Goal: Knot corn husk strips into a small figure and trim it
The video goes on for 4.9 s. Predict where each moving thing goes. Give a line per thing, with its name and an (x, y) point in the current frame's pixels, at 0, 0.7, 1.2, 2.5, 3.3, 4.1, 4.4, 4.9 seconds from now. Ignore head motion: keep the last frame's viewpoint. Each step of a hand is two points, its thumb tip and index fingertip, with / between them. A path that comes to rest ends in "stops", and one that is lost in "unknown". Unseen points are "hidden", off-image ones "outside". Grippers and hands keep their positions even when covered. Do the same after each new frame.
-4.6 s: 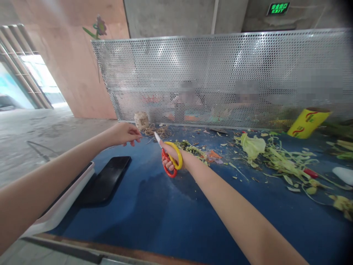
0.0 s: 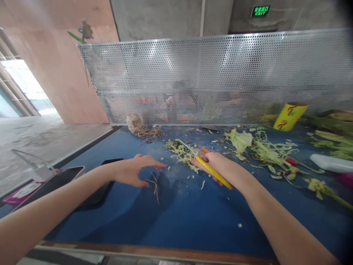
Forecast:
long wide corn husk: hidden hidden hidden (224, 135) (235, 124) (309, 146) (306, 144) (281, 135)
curled pale green corn husk: (240, 141) (240, 141) (240, 141) (218, 131) (206, 138) (220, 124) (228, 121) (241, 137)
left hand: (151, 184)/(169, 169) (145, 157)/(153, 153) (196, 146)/(196, 141) (209, 128)/(221, 143) (206, 141)/(205, 130) (205, 130)/(214, 121) (227, 115)/(226, 115) (236, 126)/(237, 131)

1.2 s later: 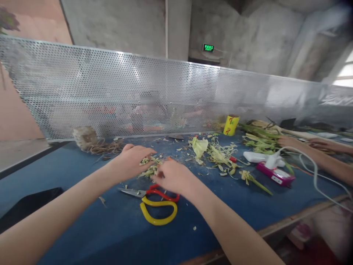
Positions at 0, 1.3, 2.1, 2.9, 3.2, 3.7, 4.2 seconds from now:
long wide corn husk: hidden (179, 147) (186, 137) (237, 149) (235, 148) (219, 143) (163, 176)
curled pale green corn husk: (199, 147) (175, 144) (166, 151) (178, 136) (186, 133) (198, 146) (193, 149)
left hand: (154, 161)/(156, 155) (166, 142)/(180, 154) (165, 154)/(164, 143) (165, 143)/(172, 134) (184, 128)/(184, 128) (192, 137)/(194, 141) (168, 158)/(167, 157)
right hand: (155, 177)/(163, 180) (185, 137)/(181, 135) (201, 128)/(204, 125) (265, 128)/(267, 131) (260, 128)/(264, 131) (234, 125)/(237, 125) (159, 166)/(157, 167)

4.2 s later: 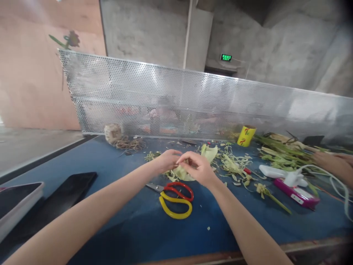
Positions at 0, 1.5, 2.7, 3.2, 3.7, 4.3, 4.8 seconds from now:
long wide corn husk: (183, 173) (173, 198) (168, 211) (176, 217) (175, 213) (170, 212) (171, 215)
left hand: (187, 158)/(185, 157) (167, 165)/(166, 167) (170, 171)/(171, 174) (170, 179)/(175, 176) (168, 173)/(170, 171) (167, 173)/(171, 163) (167, 177)/(167, 182)
right hand: (182, 163)/(179, 164) (179, 164)/(179, 164) (174, 175)/(172, 177) (175, 177)/(171, 181) (175, 175)/(171, 179) (174, 174)/(170, 178) (175, 177)/(174, 182)

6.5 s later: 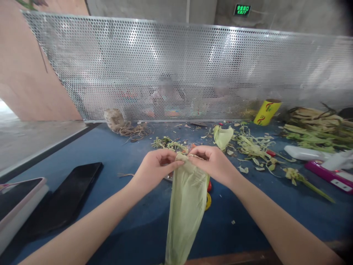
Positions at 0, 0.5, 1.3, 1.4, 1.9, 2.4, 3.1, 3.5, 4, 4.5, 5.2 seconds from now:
long wide corn husk: (186, 204) (183, 203) (186, 203) (183, 203) (179, 203) (183, 185) (185, 187) (185, 185) (200, 168) (220, 133) (226, 128)
small corn husk scrap: hidden hidden hidden hidden hidden hidden hidden hidden hidden (180, 197) (190, 160)
left hand: (184, 163)/(183, 164) (184, 163)/(181, 167) (183, 162)/(182, 156) (186, 163)/(184, 162) (180, 171)/(191, 168) (178, 163)/(178, 165) (180, 164)/(184, 160) (182, 165)/(187, 160) (188, 176)/(198, 163) (171, 180)/(169, 162) (183, 169)/(184, 166)
right hand: (190, 158)/(189, 162) (187, 161)/(187, 165) (189, 156)/(188, 164) (190, 154)/(190, 163) (193, 150)/(191, 156) (199, 142)/(196, 147) (199, 143)/(197, 148) (199, 143)/(198, 149) (207, 135)/(206, 140) (240, 117)/(240, 120) (245, 118)/(248, 122)

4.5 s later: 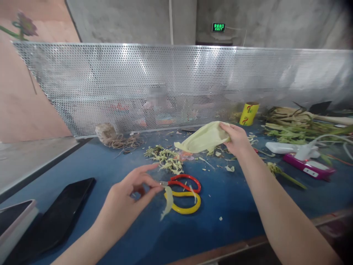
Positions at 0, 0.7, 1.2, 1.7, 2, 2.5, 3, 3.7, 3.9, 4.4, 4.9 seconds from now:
long wide corn husk: (204, 138) (209, 134) (209, 128) (206, 149) (212, 190) (197, 212) (188, 220) (187, 209) (184, 173) (217, 137) (198, 192)
small corn husk scrap: (168, 201) (177, 166) (204, 161) hidden hidden hidden hidden hidden hidden hidden hidden
long corn husk strip: hidden hidden hidden hidden hidden hidden hidden hidden (166, 166) (153, 186) (172, 209)
left hand: (159, 186)/(157, 170) (171, 175)/(172, 172) (197, 171)/(201, 172) unknown
right hand: (218, 123)/(219, 126) (223, 123)/(227, 127) (228, 122)/(224, 123) (217, 128)/(214, 131) (203, 149)/(205, 150) (185, 172)/(183, 173) (170, 183)/(177, 190) (179, 169)/(179, 166) (193, 146)/(194, 143) (230, 128)/(228, 127) (188, 163)/(188, 162)

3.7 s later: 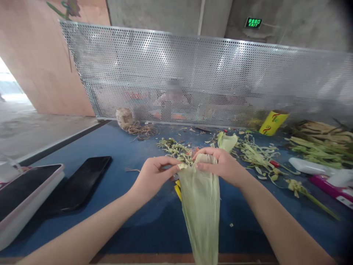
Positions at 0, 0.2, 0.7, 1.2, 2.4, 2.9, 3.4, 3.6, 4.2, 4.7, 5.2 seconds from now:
long wide corn husk: (201, 205) (201, 169) (237, 140) (210, 190) (201, 214) (196, 218) (186, 210) (195, 209) (233, 143) (236, 146) (212, 183)
long corn husk strip: hidden (177, 158) (163, 175) (176, 201) (175, 219) (176, 220) (172, 216) (173, 214) (171, 205) (171, 205) hidden
long corn husk strip: hidden hidden hidden hidden hidden hidden hidden hidden hidden (170, 210) (171, 188)
left hand: (182, 167)/(184, 169) (171, 156)/(175, 156) (159, 142)/(157, 148) (177, 167)/(173, 177) (188, 176)/(181, 183) (183, 173)/(181, 186) (182, 164)/(183, 170) (181, 164)/(184, 165) unknown
right hand: (196, 164)/(195, 160) (212, 143)/(213, 141) (254, 133)/(252, 131) (204, 159)/(204, 159) (187, 171)/(189, 180) (192, 169)/(199, 177) (186, 162)/(188, 170) (191, 156)/(191, 163) (249, 129)/(246, 130) (249, 130)/(245, 130) (203, 154)/(200, 148)

